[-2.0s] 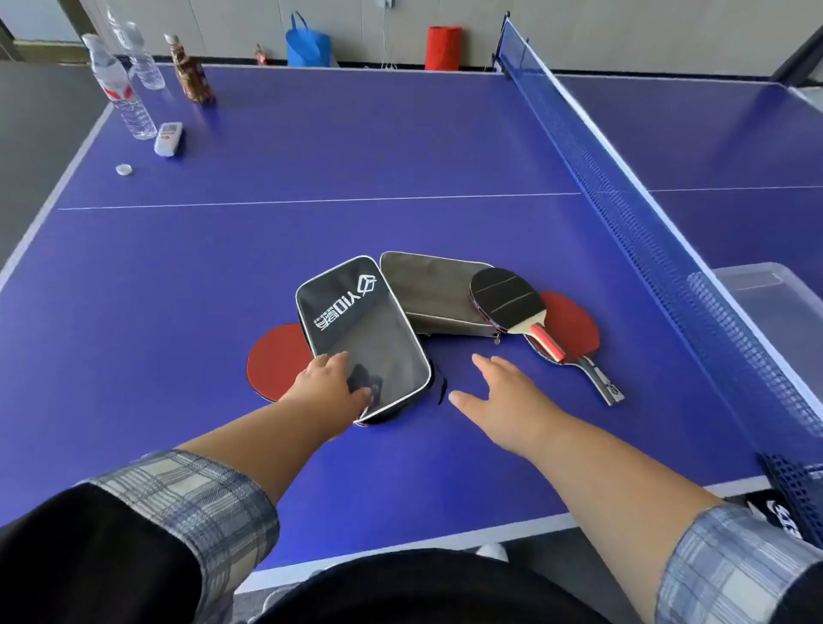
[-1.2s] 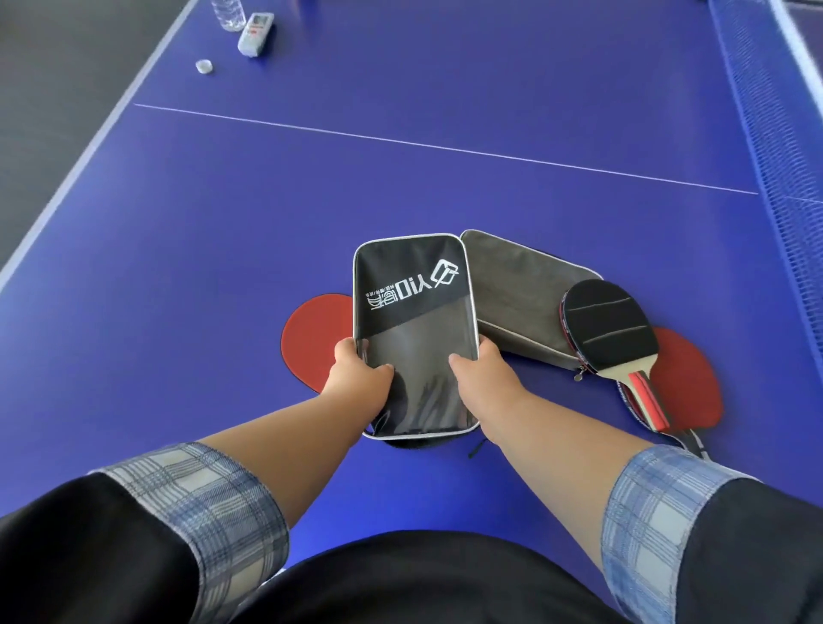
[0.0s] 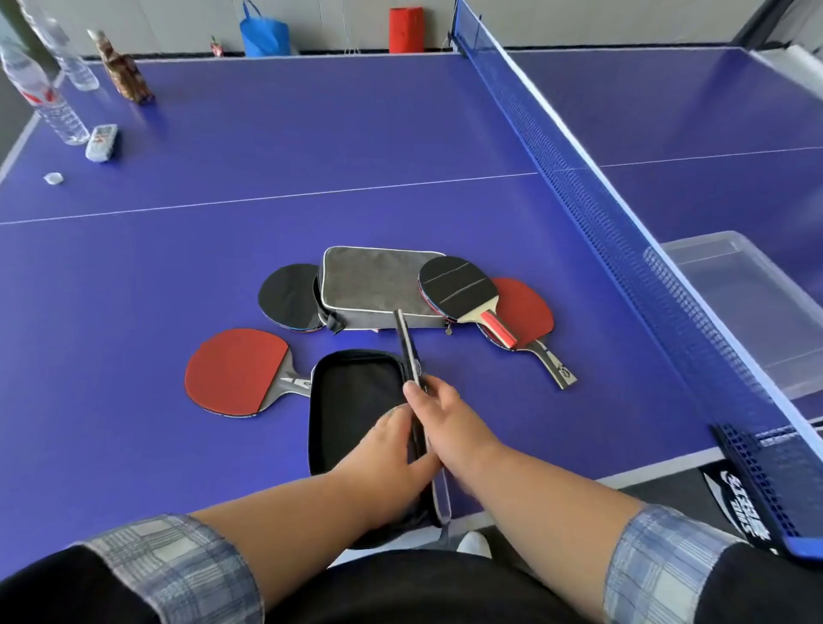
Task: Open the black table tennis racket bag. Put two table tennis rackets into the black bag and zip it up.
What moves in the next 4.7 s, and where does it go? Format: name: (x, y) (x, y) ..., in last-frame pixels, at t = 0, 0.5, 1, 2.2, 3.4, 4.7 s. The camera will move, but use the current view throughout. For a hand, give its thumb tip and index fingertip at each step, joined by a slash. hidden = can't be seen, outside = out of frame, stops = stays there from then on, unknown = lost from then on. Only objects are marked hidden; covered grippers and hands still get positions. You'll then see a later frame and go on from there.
black racket bag with clear window: (366, 409) (489, 421) (496, 395) stops
black racket with streaked rubber: (463, 293) (463, 293) (463, 293) (468, 281) (454, 461) (425, 382)
left hand: (442, 446)/(438, 411) (467, 448)/(454, 398) (439, 463)/(431, 423) (441, 278)/(437, 290) (414, 465)/(404, 471) (285, 443)/(264, 430)
right hand: (402, 385)/(410, 377) (572, 388)/(559, 359) (454, 469)/(430, 416) (495, 327)/(504, 322) (463, 407)/(447, 409) (322, 400)/(332, 384)

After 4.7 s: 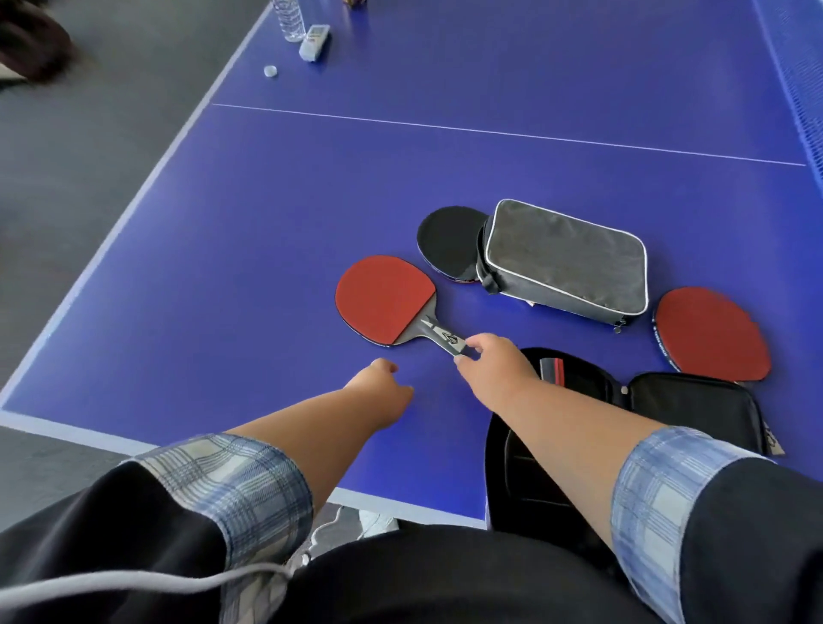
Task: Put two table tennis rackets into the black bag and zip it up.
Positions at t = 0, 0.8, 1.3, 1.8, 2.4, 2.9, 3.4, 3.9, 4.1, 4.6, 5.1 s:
black racket bag with clear window: (630, 401) (630, 401) (630, 401) (630, 401) (630, 401) (630, 401) (630, 401) (630, 401) (630, 401) (666, 434) (660, 470)
red racket with short gray handle: (393, 304) (405, 335) (549, 360) (581, 454) (568, 485) (562, 470) (554, 441) (552, 435) (548, 445) stops
left hand: (409, 384)/(390, 363) (382, 287)/(356, 283) (508, 330)/(492, 347) (553, 424)/(528, 408) (518, 469)/(509, 462) (519, 445)/(503, 403) (509, 416)/(495, 379) (501, 412)/(487, 381) (523, 415)/(524, 363) (747, 476)/(714, 443) (647, 393)/(645, 373)
right hand: (456, 357)/(467, 344) (469, 368)/(469, 354) (587, 373)/(580, 367) (610, 442)/(615, 431) (595, 475)/(609, 439) (593, 453)/(608, 416) (584, 431)/(603, 398) (575, 427)/(596, 389) (626, 424)/(645, 393) (762, 476)/(756, 474) (657, 443)/(620, 404)

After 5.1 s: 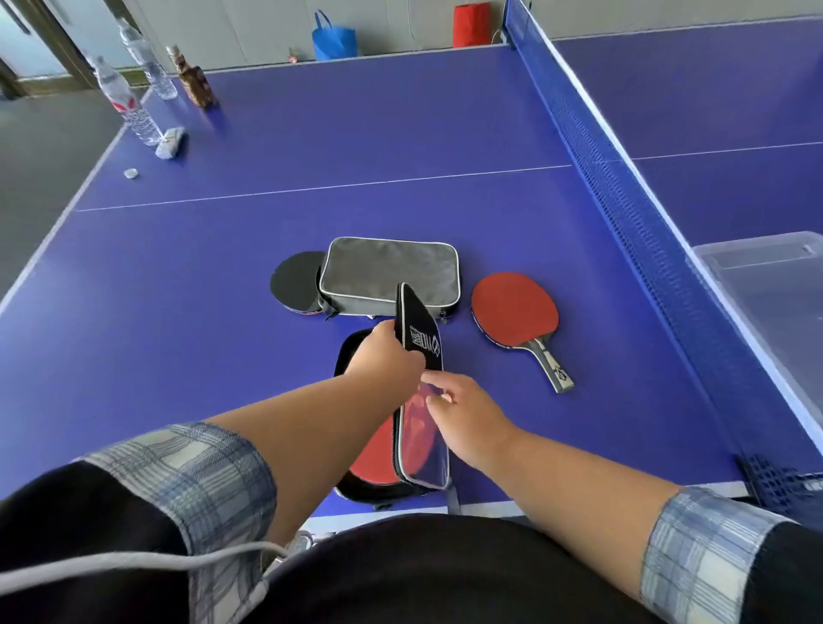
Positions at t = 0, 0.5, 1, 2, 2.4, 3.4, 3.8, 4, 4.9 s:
black racket bag with clear window: (411, 412) (347, 394) (363, 379) (371, 380) (332, 365) (323, 377) (320, 376) (318, 377) (294, 382)
left hand: (409, 358)/(414, 344) (327, 395)/(327, 356) (377, 393)/(392, 337) (379, 408)/(396, 378) (368, 377)/(363, 346) (359, 375)/(353, 349) (360, 376)/(353, 349) (359, 374)/(353, 347) (315, 346)/(336, 332)
right hand: (435, 396)/(409, 374) (372, 459)/(376, 399) (388, 433)/(383, 401) (431, 370)/(445, 383) (418, 396)/(427, 413) (419, 364)/(422, 374) (396, 341)/(397, 350) (374, 339)/(376, 346) (303, 380)/(352, 343)

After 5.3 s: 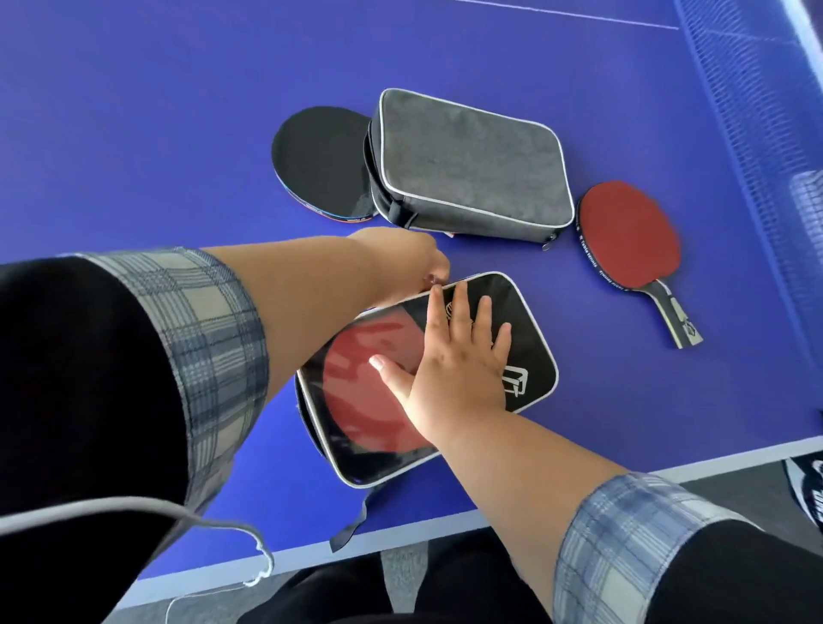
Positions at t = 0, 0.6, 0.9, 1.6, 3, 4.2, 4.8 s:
black racket bag with clear window: (427, 378) (429, 372) (432, 368) (429, 351) (415, 352) (295, 333) (190, 353)
red racket with short gray handle: (373, 386) (373, 386) (373, 386) (373, 386) (373, 386) (249, 297) (180, 299)
left hand: (422, 279)/(434, 287) (315, 309)/(331, 313) (320, 306)/(327, 313) (283, 385)/(284, 389) (344, 469)/(337, 506) (199, 311)/(167, 305) (133, 350)/(97, 350)
right hand: (374, 355)/(438, 286) (377, 350)/(427, 285) (343, 374)/(351, 308) (338, 373)/(348, 304) (449, 353)/(452, 310) (377, 380)/(376, 361) (204, 461)/(259, 361)

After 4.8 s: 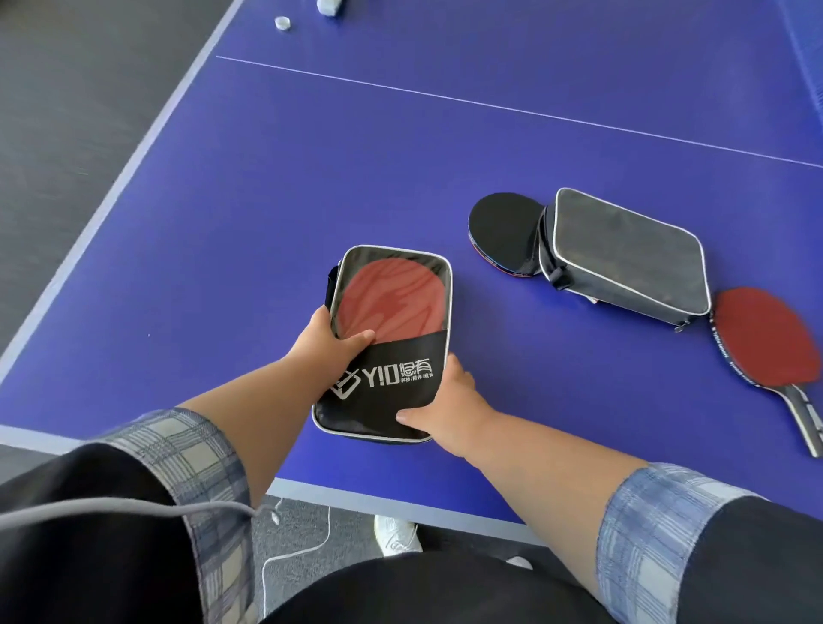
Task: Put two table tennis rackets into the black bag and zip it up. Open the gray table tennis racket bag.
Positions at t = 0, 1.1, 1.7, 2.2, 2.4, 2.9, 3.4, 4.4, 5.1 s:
black racket bag with clear window: (386, 342) (371, 312) stops
gray fabric racket bag: (628, 255) (628, 253) (635, 295) (655, 411) (669, 429) (691, 431) (679, 431) (624, 425) (589, 430)
red racket with short gray handle: (392, 304) (369, 302) stops
left hand: (373, 327)/(346, 322) (577, 241)/(560, 247) (560, 298)/(567, 293) (568, 361)/(571, 332) (598, 356)/(598, 324) (619, 355)/(617, 298) (618, 399)/(622, 387) (515, 416)/(524, 366) (533, 432)/(513, 391)
right hand: (396, 415)/(436, 359) (714, 284)/(715, 288) (714, 313)/(713, 328) (685, 501)/(689, 502) (690, 521)/(682, 514) (722, 514)/(713, 533) (737, 437)/(729, 445) (548, 439)/(543, 391) (631, 442)/(627, 413)

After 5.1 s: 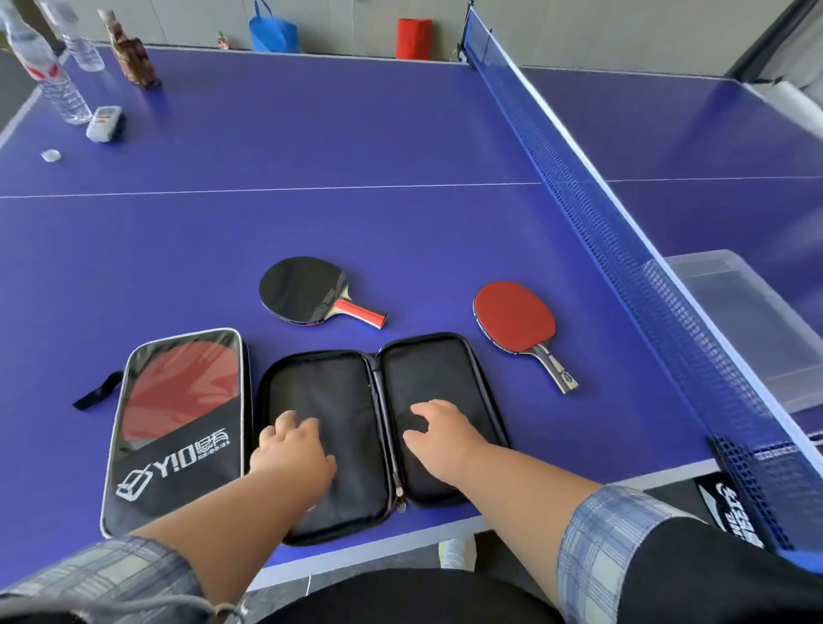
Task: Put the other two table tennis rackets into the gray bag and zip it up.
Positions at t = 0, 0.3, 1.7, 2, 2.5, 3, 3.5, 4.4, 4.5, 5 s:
gray fabric racket bag: (382, 435) (395, 432) (338, 392) stops
black racket with red handle: (311, 292) (311, 292) (425, 349) (434, 380) (439, 392) (462, 450) stops
red racket with long gray handle: (518, 323) (518, 323) (518, 323) (518, 323) (518, 323) (518, 323) (513, 324) (433, 380) stops
left hand: (333, 455)/(316, 425) (390, 383)/(386, 365) (396, 361)/(393, 357) (394, 400)/(389, 393) unknown
right hand: (409, 432)/(414, 408) (473, 386)/(474, 373) (454, 422)/(452, 404) (463, 457)/(468, 451) (457, 480)/(472, 449) (517, 371)/(516, 363) (546, 318)/(557, 305) (478, 383)/(474, 364) (477, 387)/(473, 369) (454, 392)/(450, 344)

